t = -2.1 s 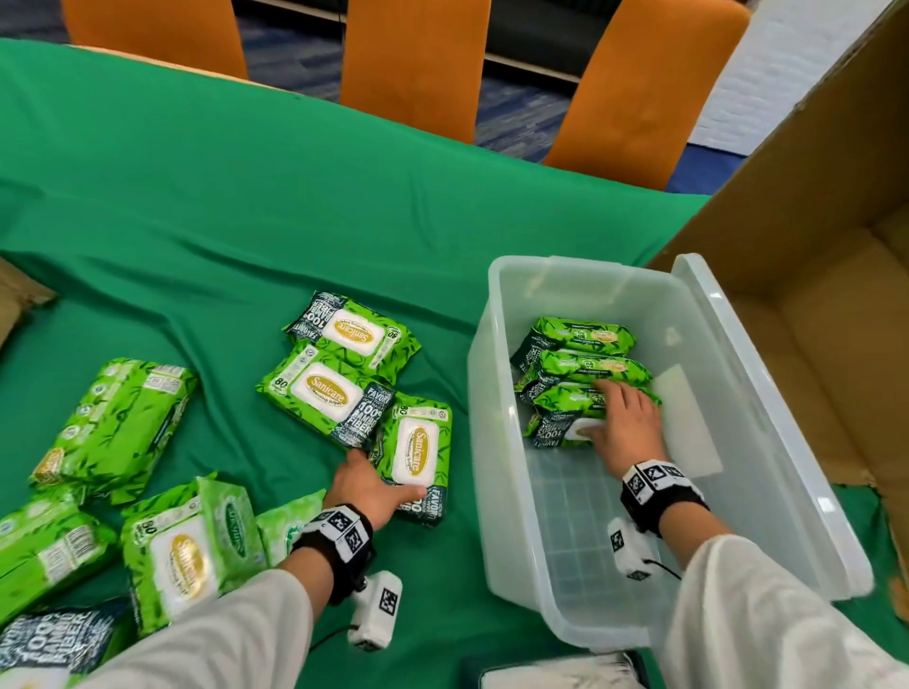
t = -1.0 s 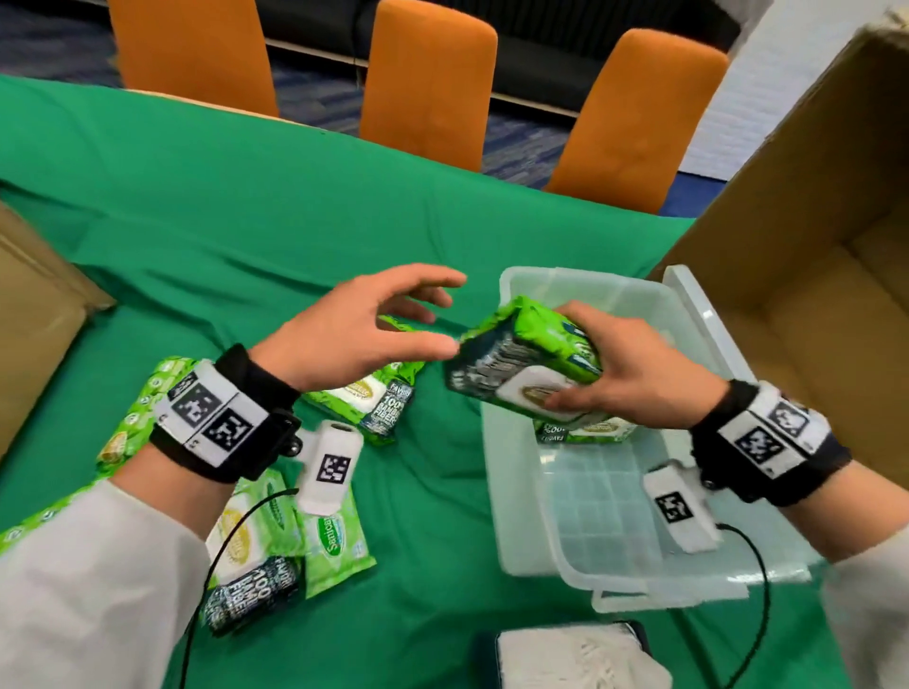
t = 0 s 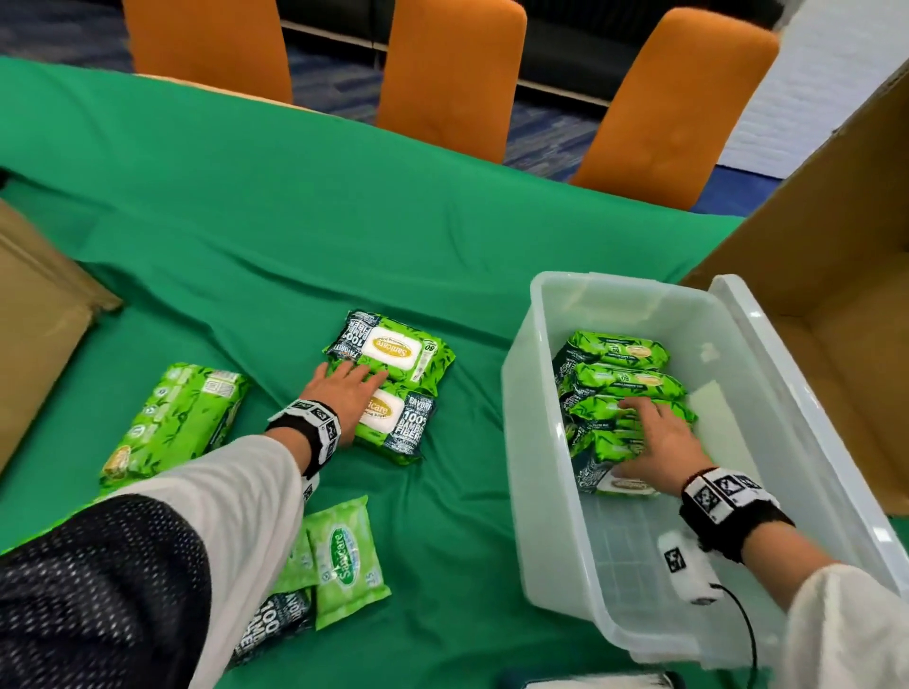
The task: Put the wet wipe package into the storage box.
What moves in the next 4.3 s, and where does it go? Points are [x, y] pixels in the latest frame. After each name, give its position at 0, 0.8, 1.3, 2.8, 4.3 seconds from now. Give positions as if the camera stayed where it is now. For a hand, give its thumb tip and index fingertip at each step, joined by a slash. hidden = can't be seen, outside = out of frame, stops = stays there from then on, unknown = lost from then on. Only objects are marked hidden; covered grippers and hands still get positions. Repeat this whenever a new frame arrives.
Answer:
large green wet wipe pack: [619, 462] [641, 471] stops
large green wet wipe pack: [375, 412] [368, 602] [394, 611] hidden [431, 686]
large green wet wipe pack: [103, 645] [103, 645] [140, 664] [391, 606] [625, 503]
large green wet wipe pack: [76, 572] [76, 572] [76, 572] [20, 659] [475, 553]
left hand: [349, 439]/[381, 368] [312, 615]/[338, 504] outside outside/[122, 597] [483, 559]/[443, 487]
right hand: [607, 476]/[619, 409] [365, 596]/[395, 524] [400, 625]/[437, 590] [360, 606]/[358, 581] [642, 536]/[625, 462]

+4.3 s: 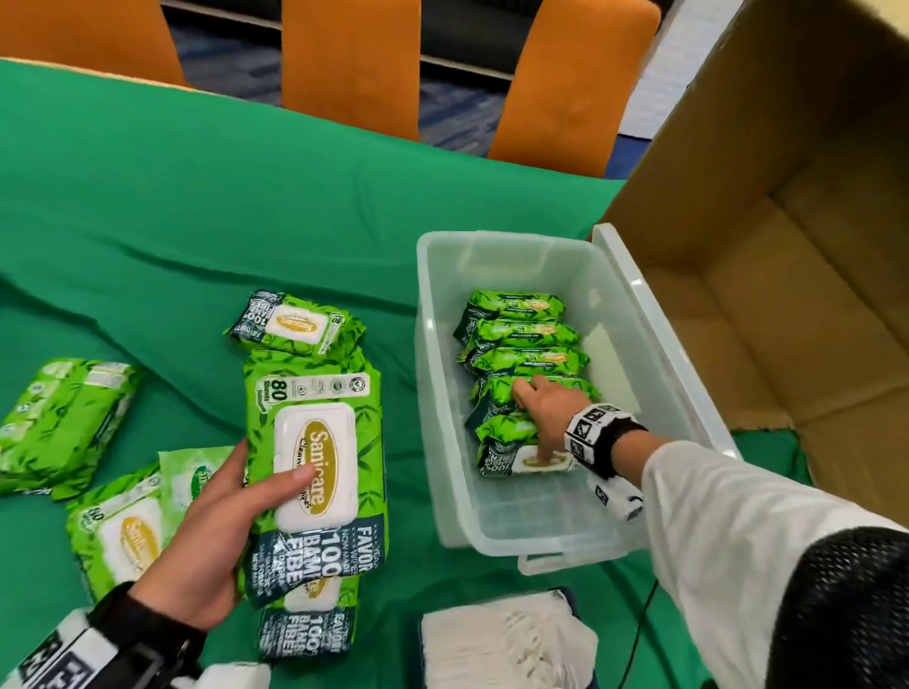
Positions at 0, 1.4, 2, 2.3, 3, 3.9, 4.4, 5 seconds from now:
large green wet wipe pack: [310, 611] [310, 611] [310, 611] [310, 611] [282, 562] [554, 420] [540, 433] [521, 434]
large green wet wipe pack: [525, 443] [529, 478] stops
large green wet wipe pack: [315, 476] [566, 499] [557, 504] [561, 516] stops
left hand: [325, 481]/[304, 430] [464, 487]/[470, 449] [407, 457]/[413, 433] [254, 539]/[251, 538] [301, 570]/[267, 526] [494, 460]/[444, 368] [472, 461]/[448, 377] [472, 465]/[448, 377]
right hand: [541, 470]/[523, 405] [589, 505]/[555, 451] [556, 484]/[582, 473] [393, 402]/[429, 417] [291, 550]/[311, 537] [557, 408]/[546, 345] [540, 428]/[536, 387] [538, 453]/[528, 400]

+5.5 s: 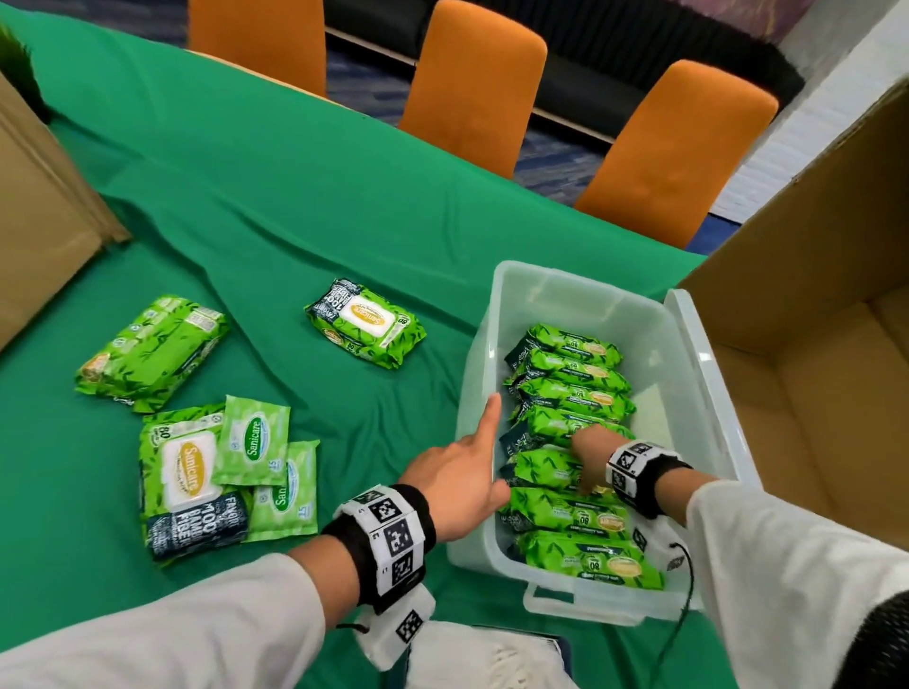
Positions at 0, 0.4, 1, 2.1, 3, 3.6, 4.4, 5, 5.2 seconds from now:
large green wet wipe pack: [551, 469] [527, 465] [572, 468] stops
large green wet wipe pack: [190, 480] [190, 480] [190, 480] [190, 480] [190, 480] [190, 480] [193, 471] [246, 397] [271, 408]
large green wet wipe pack: [152, 351] [152, 351] [152, 351] [152, 351] [152, 351] [152, 351] [152, 351] [152, 351] [173, 343]
left hand: [499, 481]/[498, 391] [499, 481]/[495, 388] [500, 476]/[507, 391] [502, 479]/[506, 404] [505, 474]/[501, 411] [512, 494]/[515, 427] [204, 477]/[180, 487] [192, 344]/[190, 347] [191, 369]/[144, 307]
right hand: [580, 491]/[583, 457] [539, 473]/[539, 439] [505, 517]/[494, 472] [502, 476]/[509, 408] [506, 388]/[520, 349] [503, 315]/[511, 289] [197, 461]/[236, 443] [229, 389]/[251, 386] [255, 394]/[279, 397]

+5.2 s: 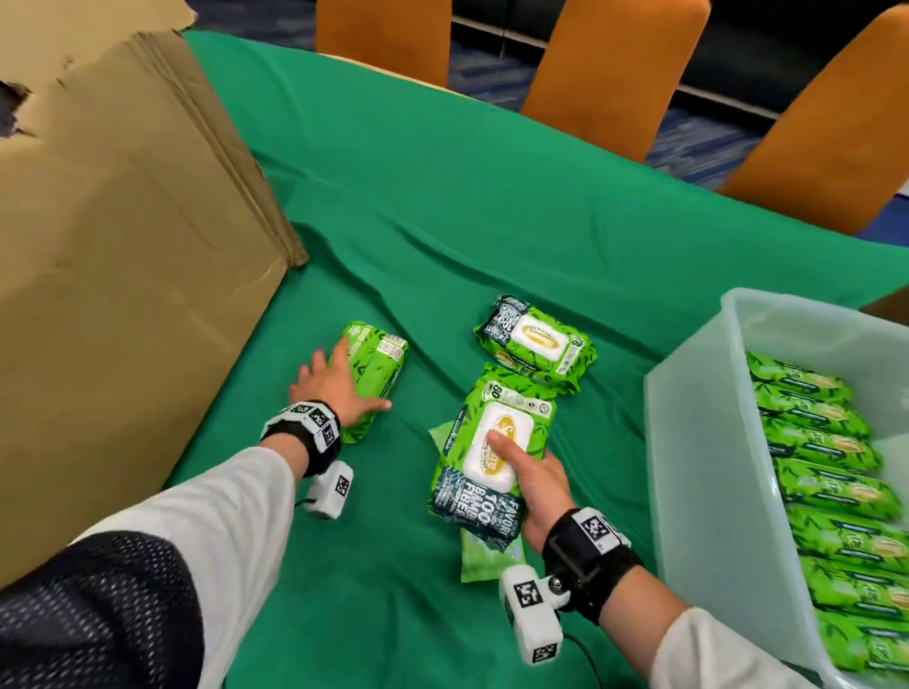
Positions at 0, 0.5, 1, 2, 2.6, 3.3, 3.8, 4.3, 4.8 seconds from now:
large green wet wipe pack: [494, 455] [550, 478] [667, 541] outside [799, 399] [734, 391] [740, 388] [735, 383] [755, 420]
large green wet wipe pack: [366, 372] [426, 425] [539, 477] [864, 406] hidden hidden hidden hidden hidden
left hand: [393, 403]/[344, 339] [397, 418]/[437, 418] [579, 495]/[558, 472] outside/[840, 368] [797, 439]/[763, 361] [834, 475]/[802, 380] [842, 492]/[813, 393] [829, 524]/[813, 429] [630, 438]/[629, 418]
right hand: [484, 443]/[493, 440] [548, 457]/[529, 455] [667, 520]/[616, 478] outside/[890, 406] [762, 386]/[740, 385] [743, 394]/[755, 380] [699, 429]/[709, 374] [699, 419]/[702, 371] [796, 331]/[779, 333]

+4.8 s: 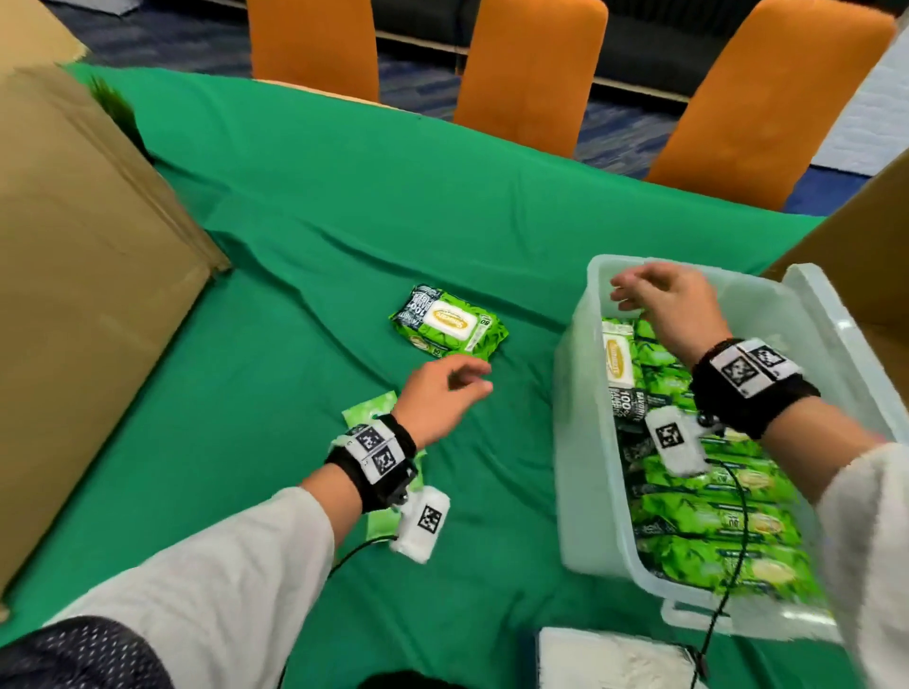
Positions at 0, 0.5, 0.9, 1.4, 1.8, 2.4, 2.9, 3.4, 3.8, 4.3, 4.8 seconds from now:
large green wet wipe pack: [450, 322] [450, 322] [444, 324] [445, 342] [457, 273] [714, 330] [621, 361] [629, 366] [627, 363] [624, 359] [622, 356]
small light green wipe packet: [372, 416] [383, 432] [387, 435] [405, 443] [434, 458] [472, 368] [474, 349] [537, 321] [621, 285] [690, 319] [706, 352]
small light green wipe packet: [389, 511] [389, 511] [405, 506] [411, 510] [425, 524] [480, 450] [485, 434] [543, 416] [661, 386] [722, 361] [715, 365]
left hand: [489, 392]/[489, 375] [375, 446]/[352, 475] [392, 464]/[362, 451] [401, 470]/[387, 456] [416, 494]/[409, 475] [455, 411]/[454, 393] [458, 393]/[456, 373] [508, 366]/[517, 338] [591, 317]/[590, 302] [665, 345]/[670, 341] [659, 416]/[654, 403]
right hand: [619, 282]/[612, 286] [426, 393]/[428, 396] [432, 343]/[455, 312] [430, 361]/[467, 325] [437, 282]/[456, 290] [695, 344]/[730, 328] [610, 336]/[640, 306] [631, 313]/[619, 293] [655, 378]/[645, 353] [737, 347]/[702, 335] [721, 345]/[705, 362]

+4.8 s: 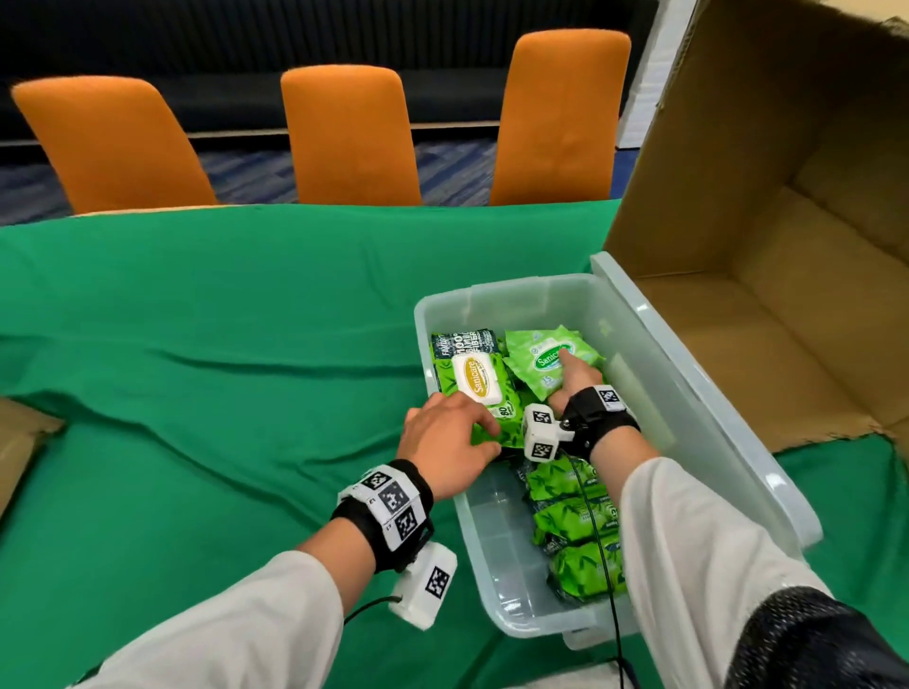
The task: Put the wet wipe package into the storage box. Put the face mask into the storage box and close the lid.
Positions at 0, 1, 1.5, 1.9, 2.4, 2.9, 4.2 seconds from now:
small light green wipe packet: [560, 364] [585, 393] [559, 400] [558, 401] [557, 403] [570, 398] [570, 398]
stack of white and blue face masks: [575, 679] [575, 679] [575, 679] [575, 679] [575, 679] [575, 679] [545, 564]
left hand: [501, 441]/[496, 428] [501, 454]/[501, 444] [499, 454]/[499, 445] [500, 457]/[499, 446] [501, 457]/[498, 446] [440, 512]/[443, 496] outside/[501, 571]
right hand: [556, 345]/[555, 362] [581, 392]/[581, 392] [541, 426]/[554, 380] [530, 418]/[559, 378] [521, 385]/[537, 349] [586, 518]/[586, 519] outside/[731, 620]

